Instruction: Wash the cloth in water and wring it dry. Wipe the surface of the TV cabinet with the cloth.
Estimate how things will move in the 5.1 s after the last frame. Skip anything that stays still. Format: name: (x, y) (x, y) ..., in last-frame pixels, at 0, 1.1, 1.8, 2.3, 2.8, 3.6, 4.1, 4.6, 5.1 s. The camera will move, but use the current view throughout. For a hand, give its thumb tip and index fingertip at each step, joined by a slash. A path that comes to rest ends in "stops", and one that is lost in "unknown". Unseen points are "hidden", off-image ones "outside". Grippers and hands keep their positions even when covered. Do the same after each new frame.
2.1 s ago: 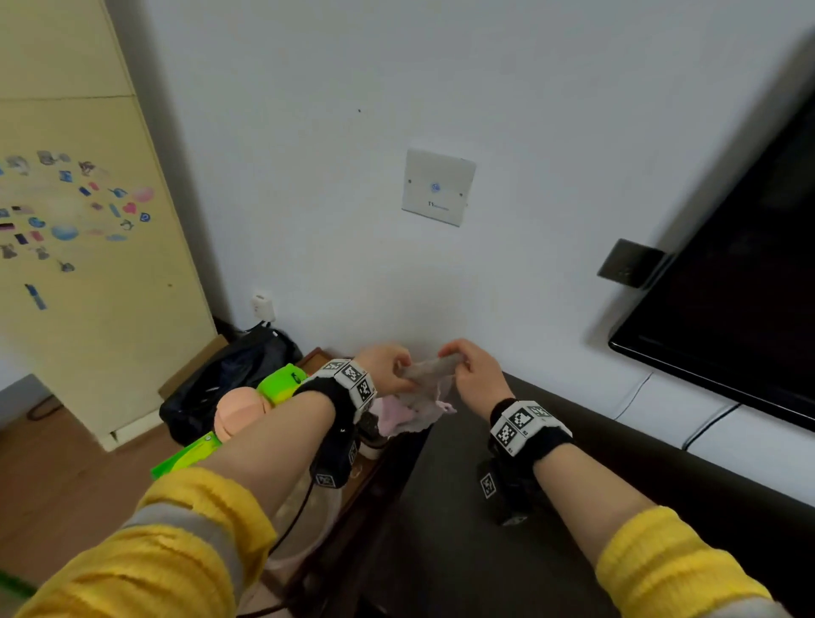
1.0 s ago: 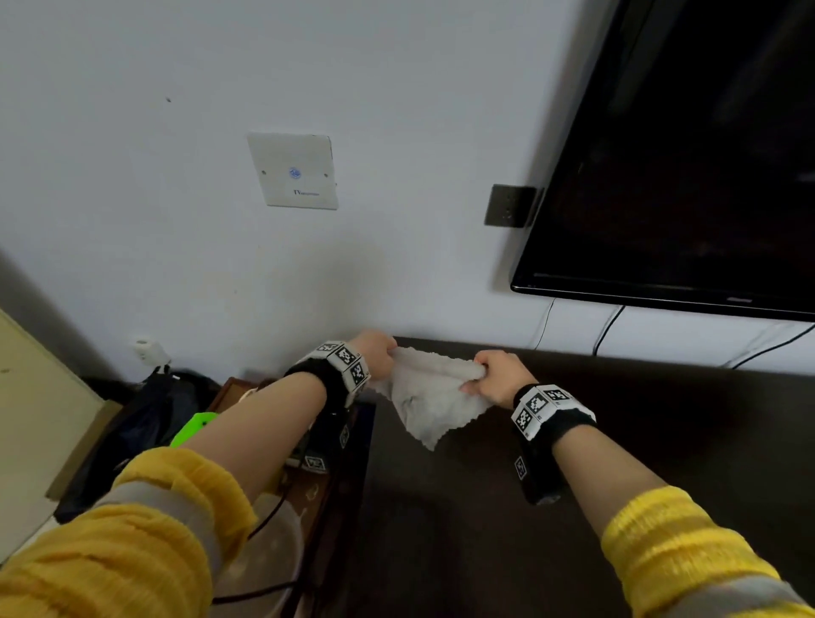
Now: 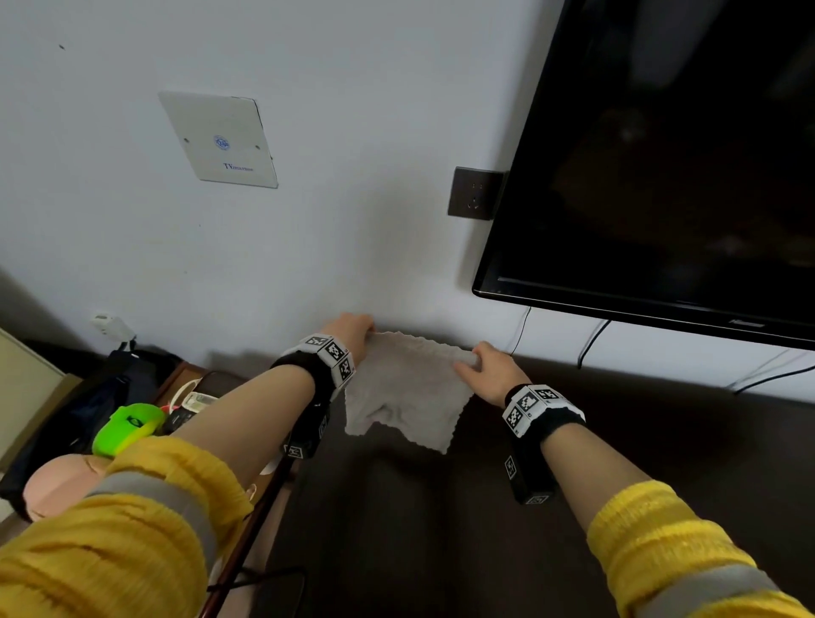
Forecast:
light grey cloth with scalloped edges: (407, 386) (380, 462) (370, 478) outside (334, 590) (380, 374) (398, 352) (406, 416) (383, 543)
left hand: (361, 336)/(370, 333) (341, 428)/(351, 402) (354, 500)/(360, 472) outside/(318, 584) outside/(329, 556) (373, 379)/(380, 358) (393, 355)/(397, 336) (402, 422)/(405, 397) (374, 562)/(385, 519)
right hand: (454, 363)/(471, 366) (422, 455)/(428, 433) (370, 492)/(374, 457) outside/(326, 596) outside/(336, 564) (376, 386)/(383, 362) (397, 361)/(401, 340) (405, 428)/(411, 399) (382, 562)/(394, 516)

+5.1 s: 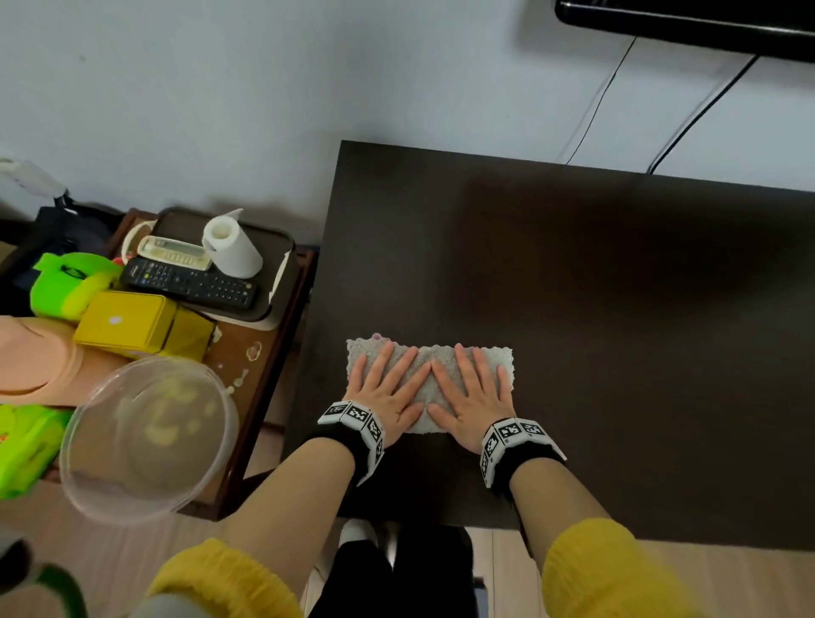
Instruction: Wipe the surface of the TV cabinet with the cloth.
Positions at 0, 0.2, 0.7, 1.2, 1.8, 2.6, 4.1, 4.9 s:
light grey cloth with scalloped edges: (429, 385) (433, 404) (439, 398) (475, 311) (499, 193) (503, 201) (559, 470) (621, 396)
left hand: (423, 405)/(428, 359) (432, 423)/(430, 373) (426, 407)/(424, 369) (473, 324)/(468, 286) (496, 195)/(498, 169) (500, 204)/(500, 178) (549, 499)/(535, 458) (633, 412)/(605, 366)
right hand: (430, 405)/(437, 356) (432, 424)/(442, 374) (438, 426)/(437, 375) (472, 332)/(471, 291) (501, 202)/(501, 175) (508, 209)/(506, 182) (571, 499)/(569, 447) (631, 419)/(608, 371)

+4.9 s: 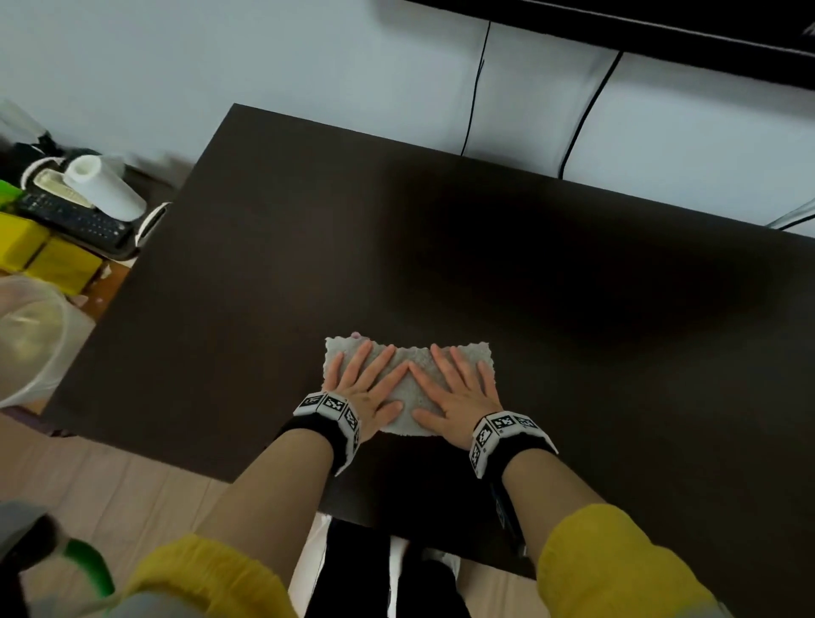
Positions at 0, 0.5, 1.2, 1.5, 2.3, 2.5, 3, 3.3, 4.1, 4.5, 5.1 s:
light grey cloth with scalloped edges: (409, 386) (429, 290) (482, 205) (494, 197) (507, 320) (494, 384) (482, 504) (558, 538) (629, 311) (635, 246) (667, 235)
left hand: (403, 401)/(404, 354) (423, 299)/(432, 264) (485, 207)/(483, 175) (500, 196)/(495, 168) (517, 325)/(506, 289) (498, 392)/(495, 348) (487, 529)/(474, 455) (583, 572)/(547, 487) (631, 318)/(625, 280) (638, 251)/(636, 220) (668, 240)/(667, 207)
right hand: (413, 411)/(410, 361) (429, 309)/(435, 269) (490, 210)/(496, 185) (503, 199)/(504, 176) (512, 334)/(515, 295) (498, 399)/(505, 355) (485, 526)/(492, 466) (561, 560)/(558, 494) (636, 324)/(633, 287) (640, 259)/(640, 227) (676, 249)/(673, 220)

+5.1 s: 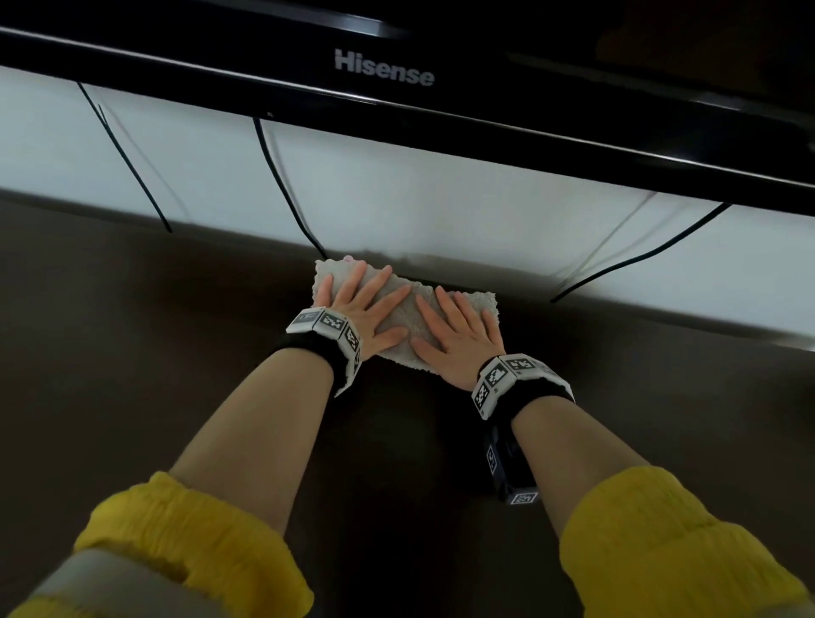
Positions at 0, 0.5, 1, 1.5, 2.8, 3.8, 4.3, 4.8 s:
light grey cloth with scalloped edges: (407, 319) (440, 352) (429, 520) outside (607, 560) (658, 360) (740, 478) outside
left hand: (405, 326)/(409, 281) (439, 363)/(433, 313) (428, 540)/(423, 466) outside (612, 577)/(599, 510) (665, 370)/(650, 329) (752, 490)/(725, 434) outside
right hand: (413, 339)/(418, 297) (450, 372)/(444, 326) (442, 553)/(439, 485) outside (624, 583)/(608, 514) (674, 374)/(660, 334) (759, 496)/(739, 441) outside

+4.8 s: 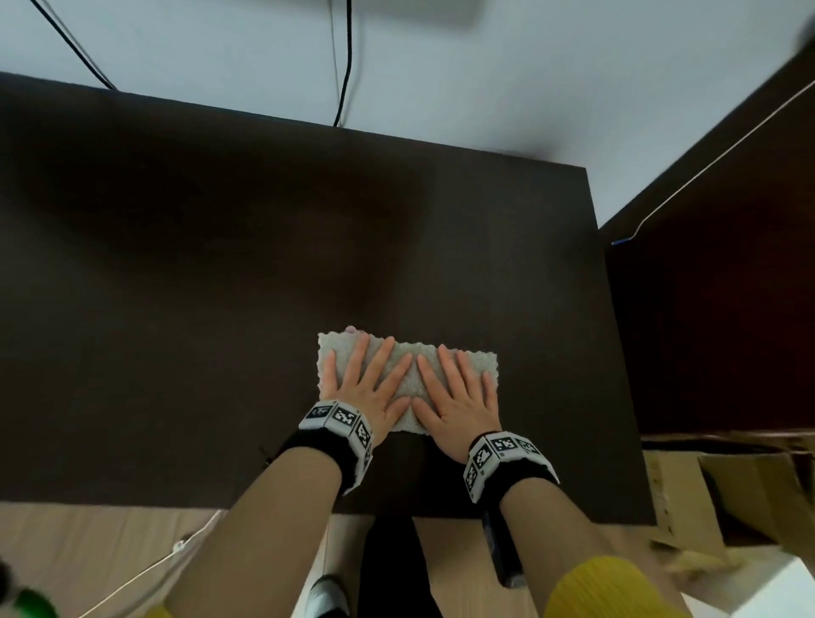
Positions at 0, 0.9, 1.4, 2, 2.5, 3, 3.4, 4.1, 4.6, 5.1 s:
light grey cloth with scalloped edges: (409, 385) (462, 437) (501, 288) (520, 178) (539, 199) (541, 349) (538, 459) (569, 458) (570, 459) (470, 464)
left hand: (410, 393)/(407, 348) (470, 447)/(462, 397) (504, 292)/(500, 261) (526, 178)/(520, 157) (547, 199)/(544, 175) (545, 359)/(544, 321) (541, 472)/(543, 421) (574, 470)/(571, 419) (574, 476)/(571, 427) (470, 483)/(473, 430)
right hand: (415, 398)/(420, 353) (469, 451)/(472, 408) (510, 296)/(510, 265) (529, 183)/(525, 161) (548, 205)/(547, 182) (547, 360)/(550, 324) (546, 474)/(549, 426) (578, 476)/(577, 428) (575, 472)/(578, 424) (472, 479)/(479, 429)

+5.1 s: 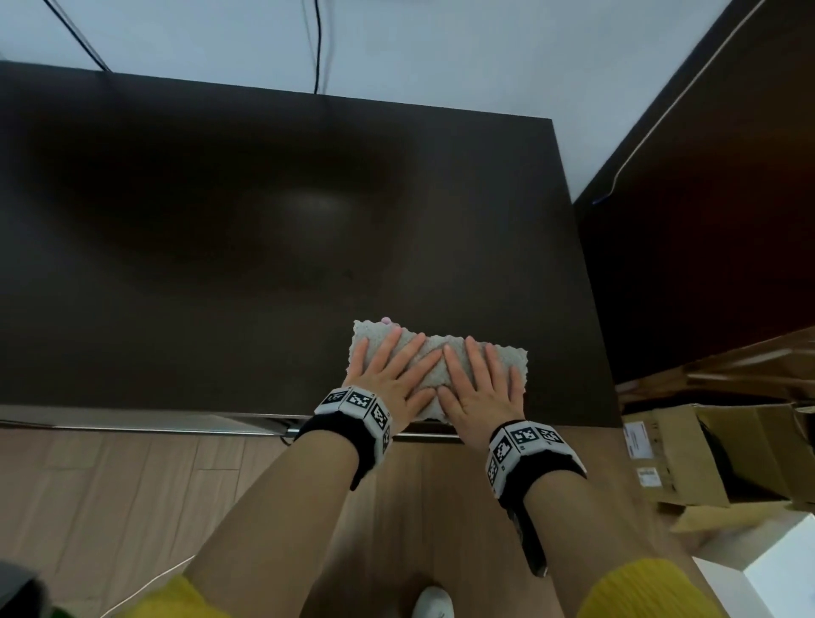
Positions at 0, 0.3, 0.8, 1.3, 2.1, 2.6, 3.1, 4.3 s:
light grey cloth with scalloped edges: (438, 373) (302, 352) (81, 316) outside outside outside outside outside
left hand: (437, 386)/(440, 342) (289, 367)/(312, 322) (46, 327)/(81, 282) outside outside outside outside outside
right hand: (441, 387)/(447, 344) (303, 367)/(321, 326) (96, 334)/(107, 291) outside outside outside outside outside

